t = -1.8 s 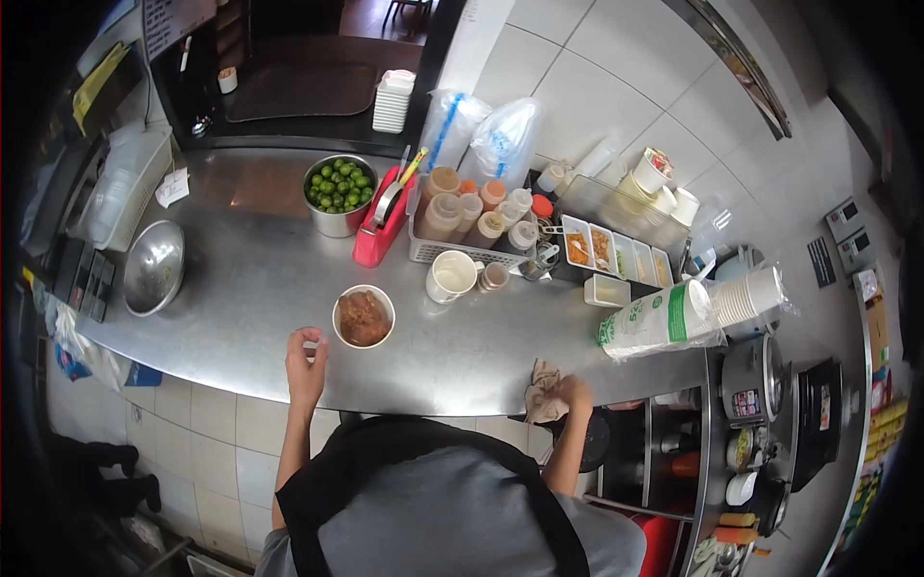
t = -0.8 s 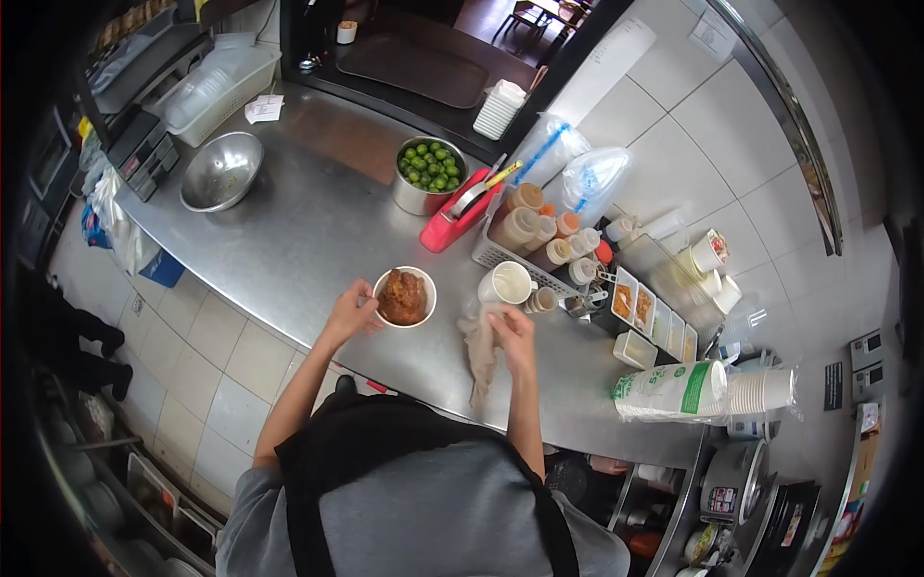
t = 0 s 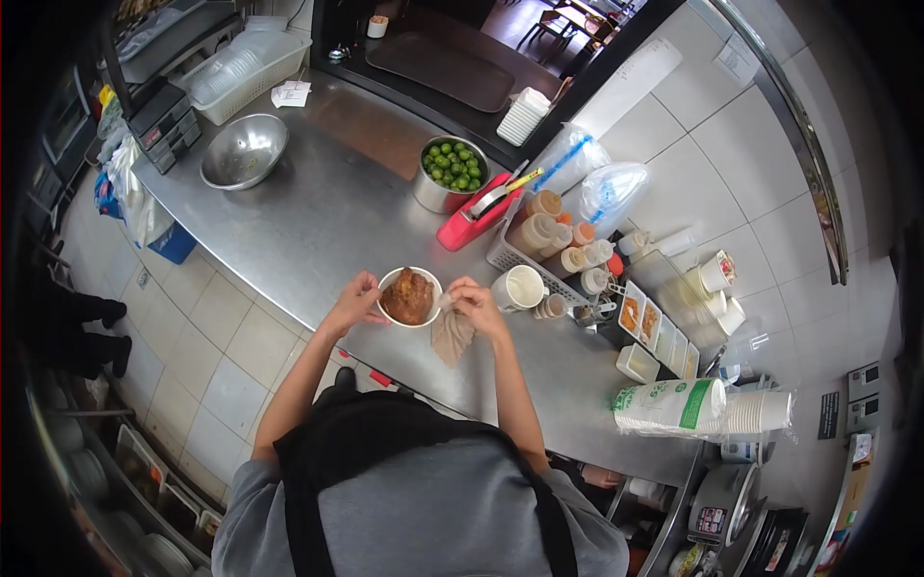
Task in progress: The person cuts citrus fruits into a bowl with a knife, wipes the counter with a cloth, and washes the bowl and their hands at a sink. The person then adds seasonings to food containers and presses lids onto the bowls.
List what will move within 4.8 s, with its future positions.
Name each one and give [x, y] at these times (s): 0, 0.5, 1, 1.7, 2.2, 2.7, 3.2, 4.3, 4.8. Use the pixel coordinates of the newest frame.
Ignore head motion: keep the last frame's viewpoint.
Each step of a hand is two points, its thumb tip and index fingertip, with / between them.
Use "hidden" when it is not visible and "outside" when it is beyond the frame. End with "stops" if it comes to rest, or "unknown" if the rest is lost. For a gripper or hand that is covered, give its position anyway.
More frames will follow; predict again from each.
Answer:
white paper bowl of brown meat: [410, 297] [404, 293] [405, 304] [411, 301] [412, 297] [422, 288] [423, 282] [431, 272] [431, 272]
beige wiping cloth: [452, 332] [445, 326] [444, 330] [447, 328] [456, 324] [446, 324] [451, 333] [487, 338] [487, 338]
left hand: [379, 293]/[376, 289] [382, 306]/[374, 305] [396, 269]/[391, 267] [396, 275]/[397, 269] [382, 294]/[390, 277] [395, 297]/[396, 277] [398, 289]/[399, 269] [312, 215]/[322, 197] [188, 64]/[192, 58]
right hand: [454, 301]/[449, 299] [447, 313]/[446, 306] [445, 321]/[443, 319] [446, 326]/[443, 320] [442, 333]/[437, 325] [445, 328]/[440, 315] [480, 326]/[484, 316] [515, 322]/[525, 320] [284, 74]/[291, 65]

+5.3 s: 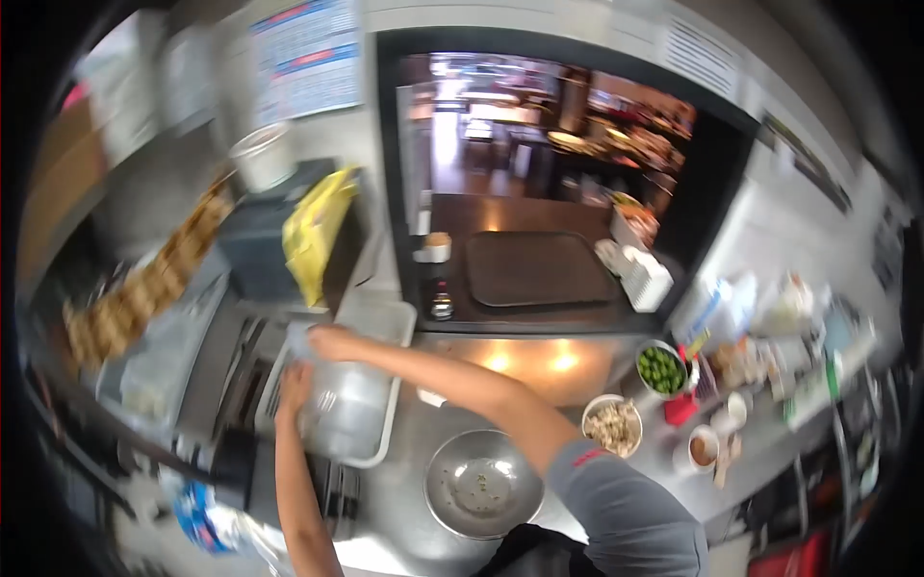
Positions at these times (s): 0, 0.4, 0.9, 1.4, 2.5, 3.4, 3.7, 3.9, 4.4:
clear round plastic lid: [300, 342] [298, 343] [294, 343] [304, 347] [733, 447] [708, 446] [705, 447] stops
left hand: [308, 366]/[305, 365] [308, 372]/[300, 363] [300, 367]/[293, 357] [283, 348]/[285, 343] [690, 464]/[686, 455] [699, 429]/[698, 429] [699, 426]/[694, 424] stops
right hand: [313, 344]/[318, 345] [307, 367]/[306, 352] [295, 340]/[301, 340] [321, 362]/[323, 351] [745, 440]/[742, 436] [723, 442]/[723, 434] [724, 435]/[719, 434] [719, 437]/[704, 445] [717, 435]/[707, 438]

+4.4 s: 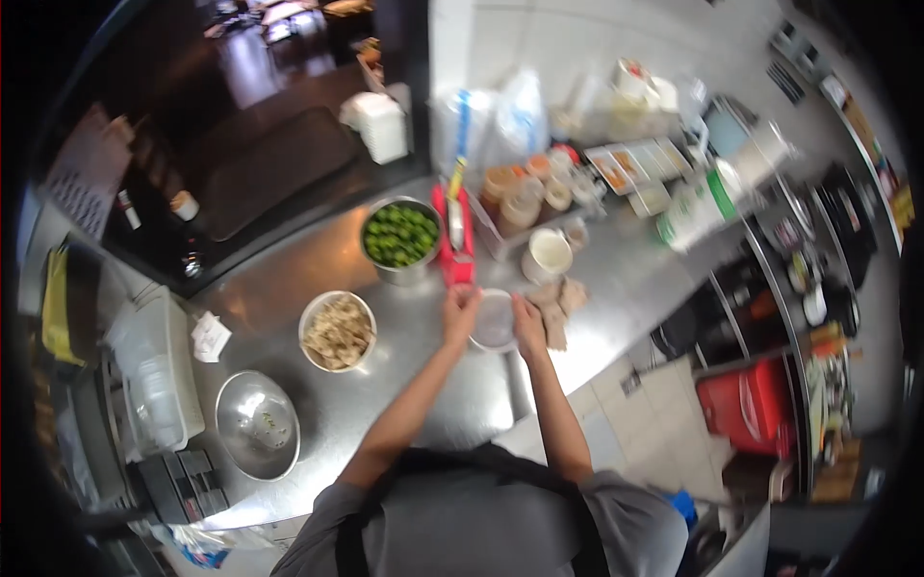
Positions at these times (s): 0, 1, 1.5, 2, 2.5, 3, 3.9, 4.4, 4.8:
white paper bowl of brown meat: [492, 320] [478, 336] [485, 347] [485, 347] [485, 347] [485, 347] [485, 347] [489, 347] [473, 352]
clear round plastic lid: [492, 317] [479, 334] [485, 346] [485, 346] [485, 346] [485, 346] [485, 346] [489, 347] [473, 352]
strip of clear tape: hidden hidden hidden hidden [476, 334] [488, 353] [487, 341] [489, 347] hidden
left hand: [478, 291]/[472, 291] [456, 312]/[462, 308] [449, 313]/[453, 308] [442, 254]/[464, 266] [468, 263]/[464, 267] [475, 289]/[470, 281] [464, 314]/[464, 306] [437, 342]/[464, 320] [426, 353]/[434, 333]
right hand: [516, 297]/[505, 301] [478, 332]/[482, 301] [476, 268]/[479, 261] [467, 280]/[465, 276] [489, 392]/[488, 392] [513, 403]/[507, 409] [516, 366]/[522, 369] [540, 355]/[514, 330] [528, 325]/[503, 319]

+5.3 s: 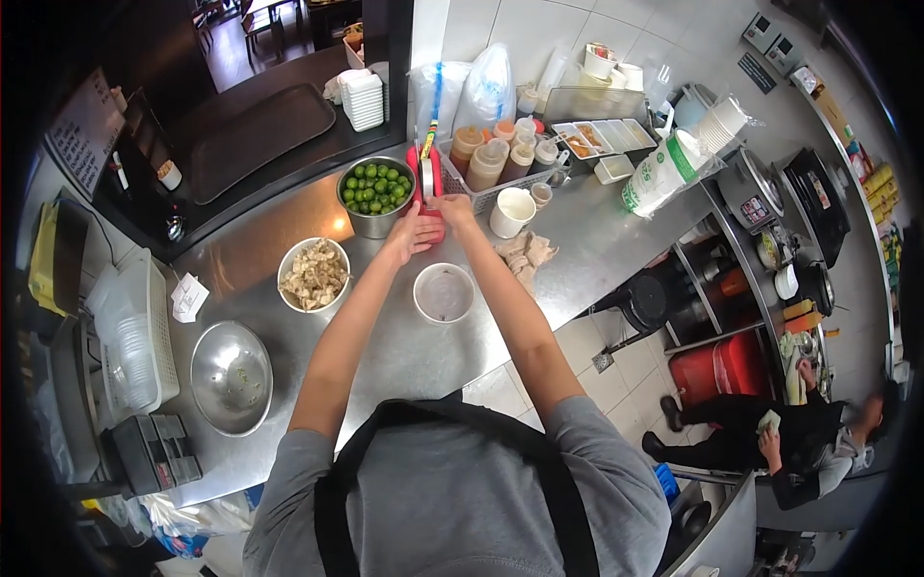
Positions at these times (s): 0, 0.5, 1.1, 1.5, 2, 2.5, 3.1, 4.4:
beige wiping cloth: [527, 255] [527, 255] [527, 255] [527, 255] [527, 255] [527, 255] [517, 252] [268, 454]
stainless steel mixing bowl: [231, 378] [231, 378] [231, 378] [231, 378] [231, 378] [231, 378] [231, 378] outside
strip of clear tape: hidden [446, 257] [447, 279] [446, 300] [443, 294] [450, 295] hidden hidden
left hand: [414, 199]/[438, 220] [425, 199]/[438, 214] [438, 217]/[437, 218] [434, 251]/[433, 242] [430, 267]/[428, 261] [416, 269]/[446, 265] [415, 320]/[403, 299] outside
right hand: [429, 197]/[432, 201] [459, 295]/[459, 293] [459, 328]/[458, 330] [462, 344]/[462, 354] [455, 327]/[463, 332] [486, 295]/[474, 284] [505, 275]/[515, 258] [284, 465]/[259, 455]

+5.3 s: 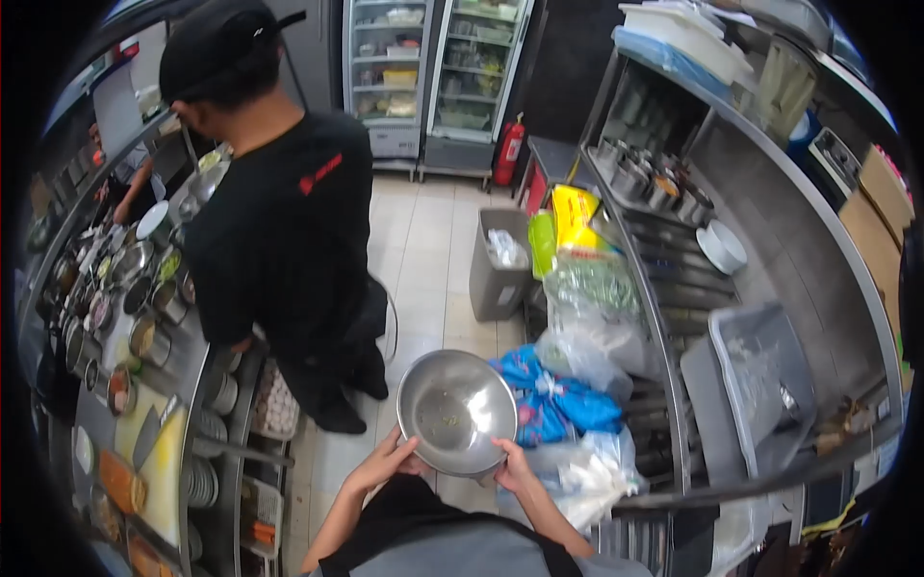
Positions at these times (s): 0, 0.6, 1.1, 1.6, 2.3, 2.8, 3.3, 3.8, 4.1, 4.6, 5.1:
beige wiping cloth: hidden hidden hidden hidden hidden hidden hidden hidden [622, 126] [661, 150] [695, 175]
stainless steel mixing bowl: [456, 413] [470, 243] [427, 171] [439, 129] [545, 127] [556, 118] [572, 107] [606, 119] [632, 122] [668, 145] [710, 177]
left hand: [415, 443]/[412, 425] [413, 279]/[414, 266] [431, 204]/[419, 202] [409, 165]/[396, 160] [514, 106]/[515, 108] [530, 94]/[532, 98] [551, 77]/[553, 77] [598, 82]/[604, 81] [616, 72]/[618, 73] [662, 94]/[664, 94] [707, 130]/[707, 128]
right hand: [493, 441]/[481, 436] [486, 267]/[478, 271] [448, 183]/[443, 188] [455, 141]/[451, 144] [541, 134]/[541, 139] [555, 120]/[554, 126] [568, 110]/[565, 116] [599, 124]/[600, 128] [628, 127]/[627, 129] [662, 147]/[662, 151] [701, 177]/[701, 181]

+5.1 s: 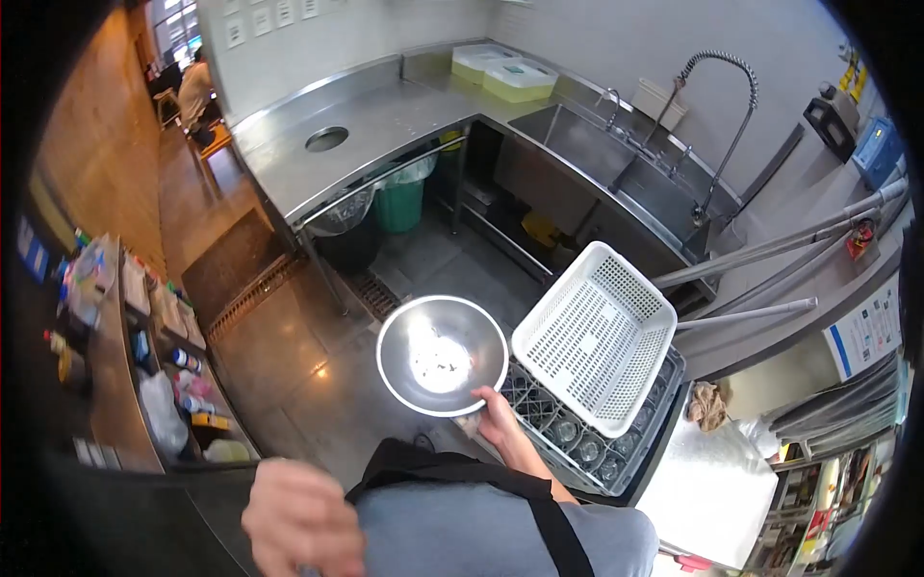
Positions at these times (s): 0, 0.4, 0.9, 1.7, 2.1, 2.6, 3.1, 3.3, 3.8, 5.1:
beige wiping cloth: [468, 424] [443, 266] [521, 209] [596, 123] [604, 119] [591, 130] [576, 143] [578, 148] [587, 133] [590, 119]
stainless steel mixing bowl: [442, 356] [437, 210] [535, 174] [563, 110] [576, 115] [575, 120] [571, 125] [573, 133] [565, 122] [547, 101]
left hand: [358, 551]/[348, 570] [356, 221]/[358, 214] [504, 175]/[504, 165] [549, 110]/[545, 108] [565, 114]/[560, 112] [567, 120]/[563, 123] [564, 125]/[557, 123] [555, 133]/[543, 131] [585, 105]/[586, 105] [530, 94]/[527, 96]
right hand: [473, 393]/[463, 386] [455, 241]/[446, 243] [542, 192]/[536, 199] [600, 119]/[609, 114] [609, 117]/[614, 114] [604, 115]/[608, 116] [578, 134]/[574, 137] [581, 138]/[582, 142] [576, 131]/[579, 122] [594, 113]/[589, 113]

